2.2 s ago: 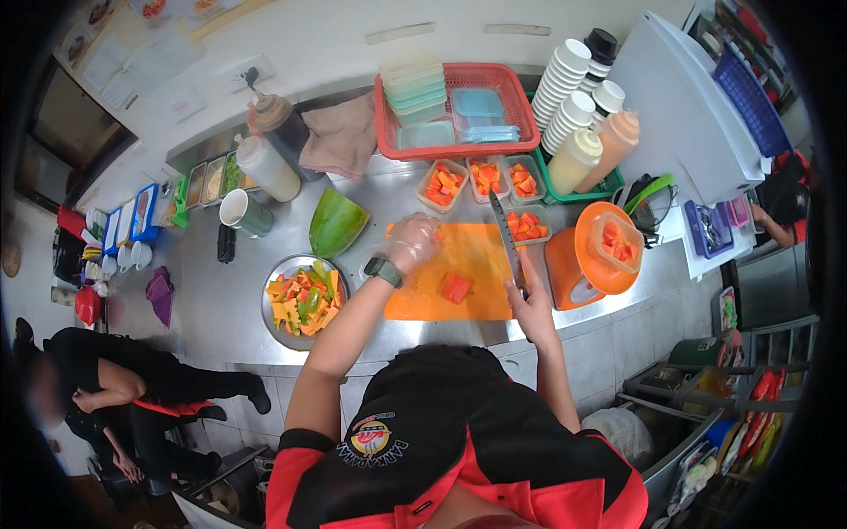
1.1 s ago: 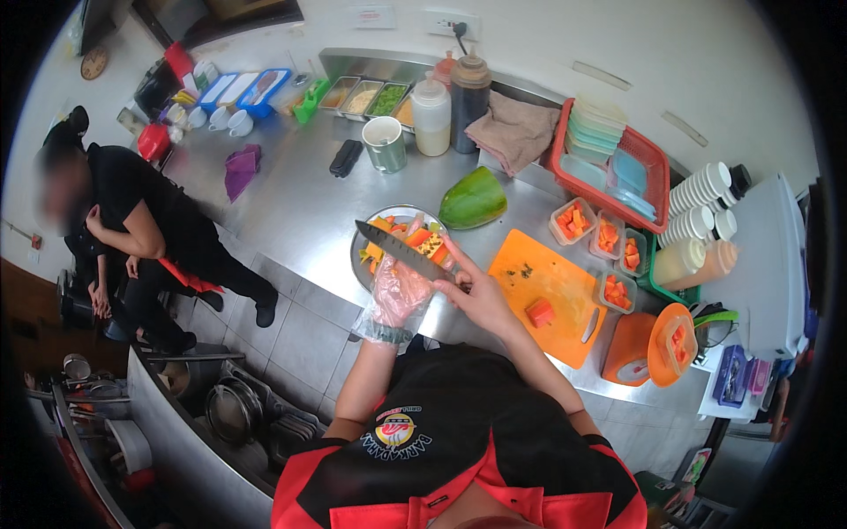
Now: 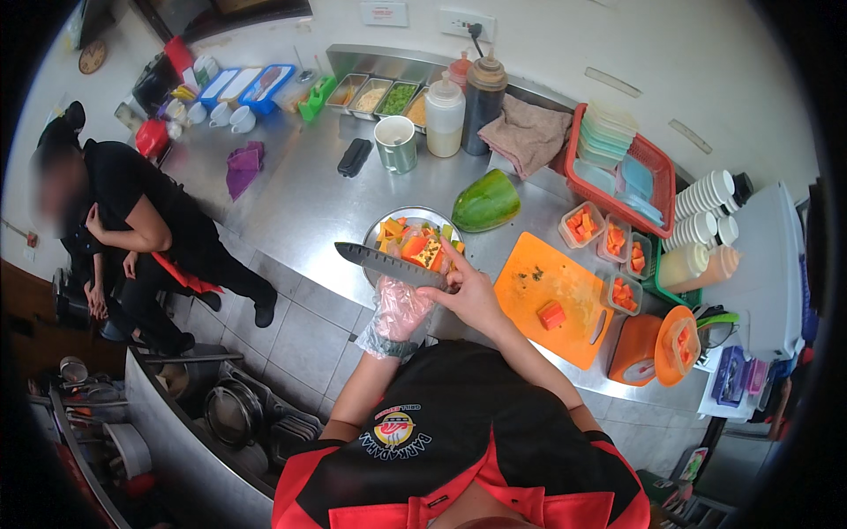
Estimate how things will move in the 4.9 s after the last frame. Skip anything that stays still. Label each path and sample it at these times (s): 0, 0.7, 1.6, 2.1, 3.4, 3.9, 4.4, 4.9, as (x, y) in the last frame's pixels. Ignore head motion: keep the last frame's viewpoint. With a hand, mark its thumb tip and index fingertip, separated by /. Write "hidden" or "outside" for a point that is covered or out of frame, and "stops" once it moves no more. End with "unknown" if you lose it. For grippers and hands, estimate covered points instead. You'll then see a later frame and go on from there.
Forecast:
kitchen knife: (401, 270) (401, 266) (414, 237) (383, 269) (393, 243) (415, 229) (427, 246) (474, 242)
papaya piece with green skin: (420, 249) (420, 253) (397, 268) (393, 258) (389, 270) (375, 275) (422, 283) (410, 267)
left hand: (390, 246)/(419, 230) (392, 255)/(414, 235) (364, 258)/(391, 243) (362, 263)/(383, 243) (353, 263)/(381, 242) (344, 262)/(368, 254) (428, 255)/(422, 229) (392, 245)/(417, 234)
right hand: (420, 295)/(445, 237) (421, 289)/(438, 238) (432, 268)/(433, 241) (408, 291)/(414, 245) (416, 277)/(419, 246) (439, 269)/(431, 232) (447, 276)/(459, 219) (468, 277)/(480, 235)

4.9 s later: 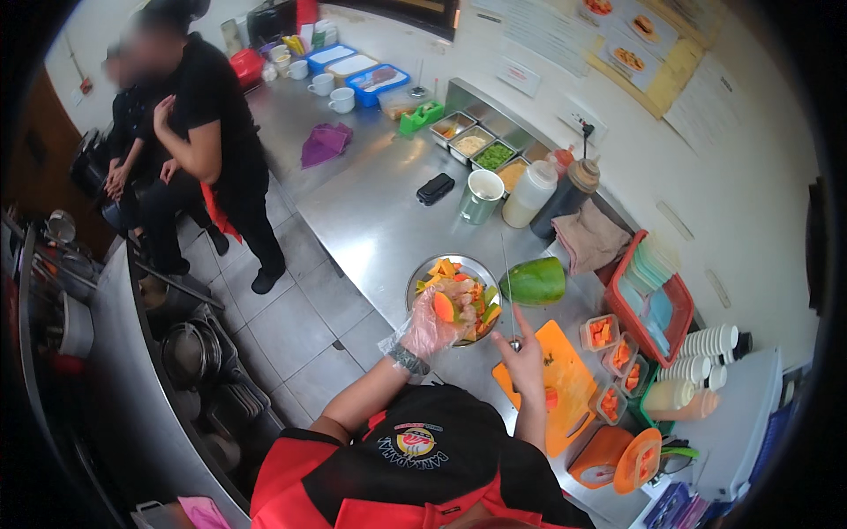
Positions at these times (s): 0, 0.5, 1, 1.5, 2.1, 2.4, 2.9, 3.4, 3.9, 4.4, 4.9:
kitchen knife: (511, 311) (483, 296) (433, 290) (292, 293) (231, 314) (222, 302) (215, 289) (222, 294) (224, 307) (231, 322) (239, 310)
papaya piece with green skin: (446, 308) (470, 296) (402, 334) (289, 319) (226, 331) (215, 316) (210, 303) (219, 311) (224, 325) (235, 344) (246, 329)
dark-framed sliding window pane: (423, 9) (423, 9) (423, 9) (423, 9) outside outside outside outside stops
left hand: (439, 282)/(465, 283) (451, 276)/(474, 279) (406, 300)/(420, 307) (276, 294)/(294, 286) (205, 319)/(220, 310) (195, 303)/(210, 293) (192, 288)/(207, 279) (202, 296)/(215, 286) (204, 313)/(214, 301) (215, 331)/(226, 318) (228, 315)/(241, 309)
right hand: (493, 338)/(517, 307) (468, 329)/(484, 303) (447, 327)/(466, 273) (302, 291)/(299, 256) (442, 32)/(447, 18) (446, 28)/(451, 12) (462, 32)/(460, 11) (356, 133)/(343, 112) (339, 148)/(340, 142) (318, 161)/(320, 155) (247, 296)/(244, 280)

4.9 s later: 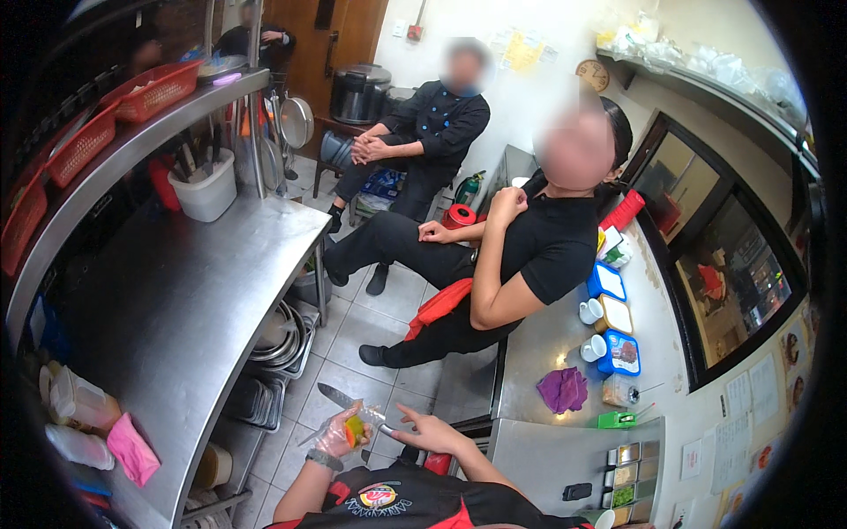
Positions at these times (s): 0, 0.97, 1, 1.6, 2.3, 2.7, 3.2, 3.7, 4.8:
kitchen knife: (365, 411) (374, 434) (371, 434) (357, 448) outside outside outside outside outside
papaya piece with green skin: (355, 430) (312, 452) (313, 452) (299, 456) (330, 527) outside outside outside outside
left hand: (352, 405)/(367, 412) (311, 428)/(328, 436) (308, 428)/(325, 437) (293, 433)/(308, 447) (320, 507)/(335, 520) (347, 516)/(357, 528) outside outside outside
right hand: (395, 431)/(399, 406) (379, 460)/(376, 452) (376, 461)/(372, 454) (361, 472)/(355, 464) outside outside outside outside outside

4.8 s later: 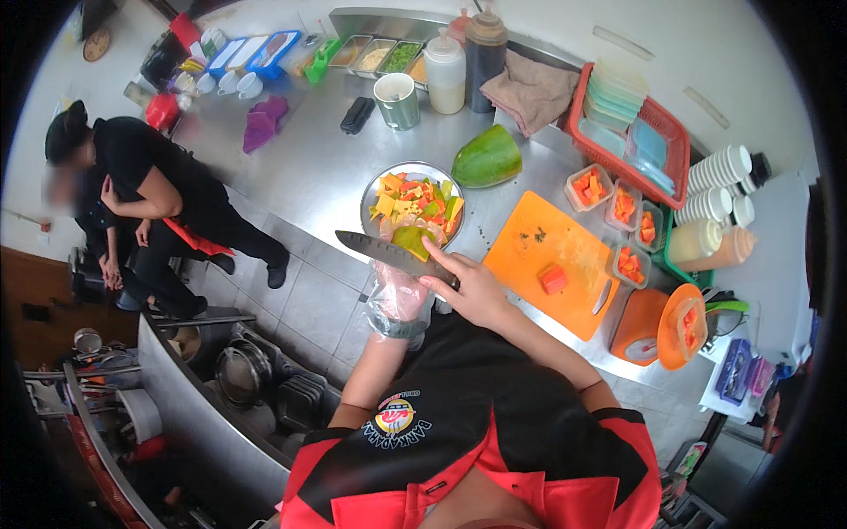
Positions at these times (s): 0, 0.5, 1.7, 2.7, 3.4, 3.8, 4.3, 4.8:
kitchen knife: (400, 258) (389, 237) (409, 192) (364, 231) (368, 224) (378, 216) (383, 210) (426, 177)
papaya piece with green skin: (412, 242) (404, 234) (378, 233) (380, 222) (382, 220) (386, 231) (388, 229) (380, 231)
left hand: (386, 229)/(402, 216) (373, 219)/(393, 208) (356, 217)/(375, 211) (369, 208)/(382, 206) (365, 210)/(383, 202) (367, 206)/(387, 199) (369, 214)/(391, 206) (366, 205)/(383, 206)
right hand: (424, 284)/(427, 237) (410, 264)/(408, 229) (423, 217)/(418, 193) (384, 253)/(383, 212) (388, 246)/(390, 201) (395, 241)/(398, 200) (400, 235)/(402, 201) (433, 212)/(427, 184)

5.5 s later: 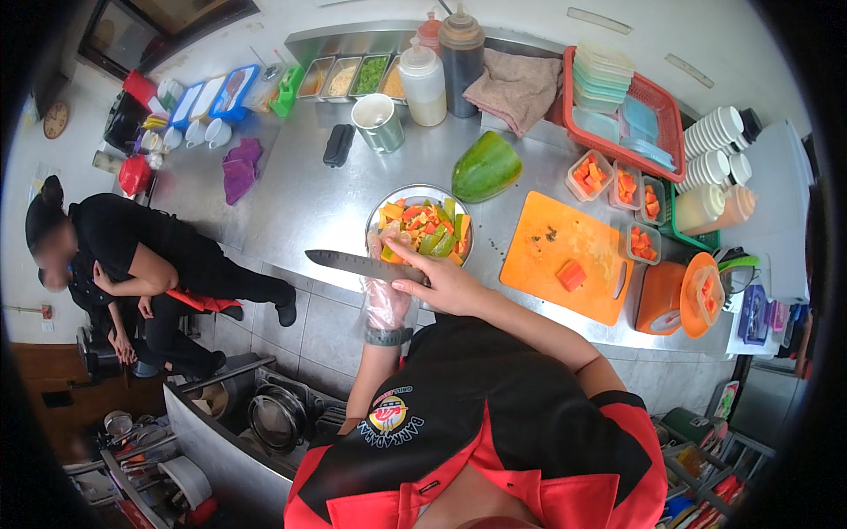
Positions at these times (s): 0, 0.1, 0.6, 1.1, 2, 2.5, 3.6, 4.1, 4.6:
kitchen knife: (371, 267) (372, 267) (378, 250) (397, 218) (574, 257) (596, 331) (587, 281) (578, 285) (572, 284)
papaya piece with green skin: (392, 254) (392, 254) (392, 258) (382, 261) (515, 276) hidden (528, 259) stops
left hand: (372, 242)/(391, 232) (371, 242)/(390, 233) (377, 250)/(391, 235) (361, 245)/(382, 238) (516, 287)/(522, 257) (545, 281)/(566, 248) (563, 284)/(564, 245) (554, 284)/(553, 246) (552, 282)/(552, 247)
right hand: (397, 287)/(389, 240) (397, 286)/(390, 236) (401, 271)/(400, 223) (417, 245)/(413, 210) (566, 290)/(586, 261) (606, 346)/(596, 349) (591, 317)/(596, 287) (585, 326)/(588, 294) (578, 325)/(581, 291)

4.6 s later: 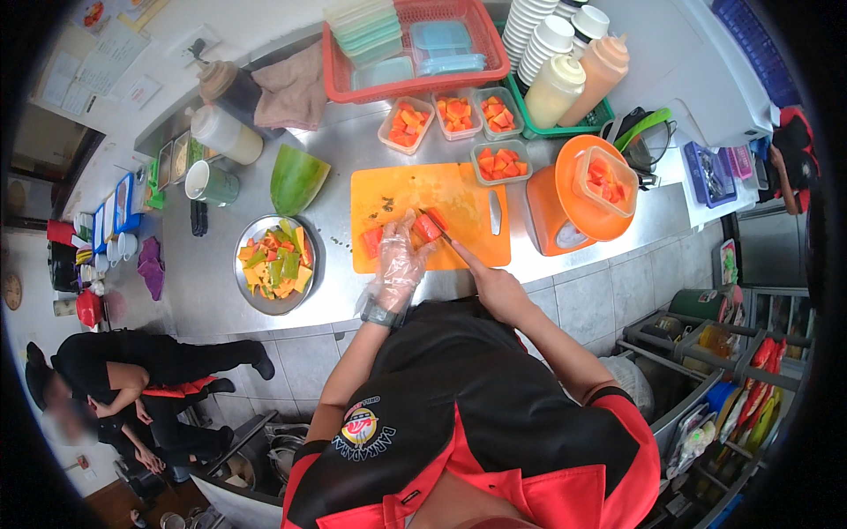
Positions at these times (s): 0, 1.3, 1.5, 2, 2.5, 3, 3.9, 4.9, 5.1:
kitchen knife: (447, 239) (475, 243) (481, 240) (463, 246) (456, 242) (454, 248) (446, 243) (474, 257) (465, 261)
left hand: (428, 246)/(409, 212) (414, 235)/(439, 208) (424, 235)/(449, 215) (436, 253)/(424, 214) (431, 249)/(421, 218) (433, 249)/(423, 219) (431, 248)/(420, 223) (432, 250)/(433, 206) (434, 248)/(446, 208)
right hand: (476, 277)/(461, 242) (494, 279)/(485, 243) (499, 279)/(492, 244) (481, 282)/(476, 246) (480, 286)/(472, 248) (478, 294)/(464, 248) (471, 288)/(462, 249) (487, 285)/(485, 255) (479, 283)/(475, 255)

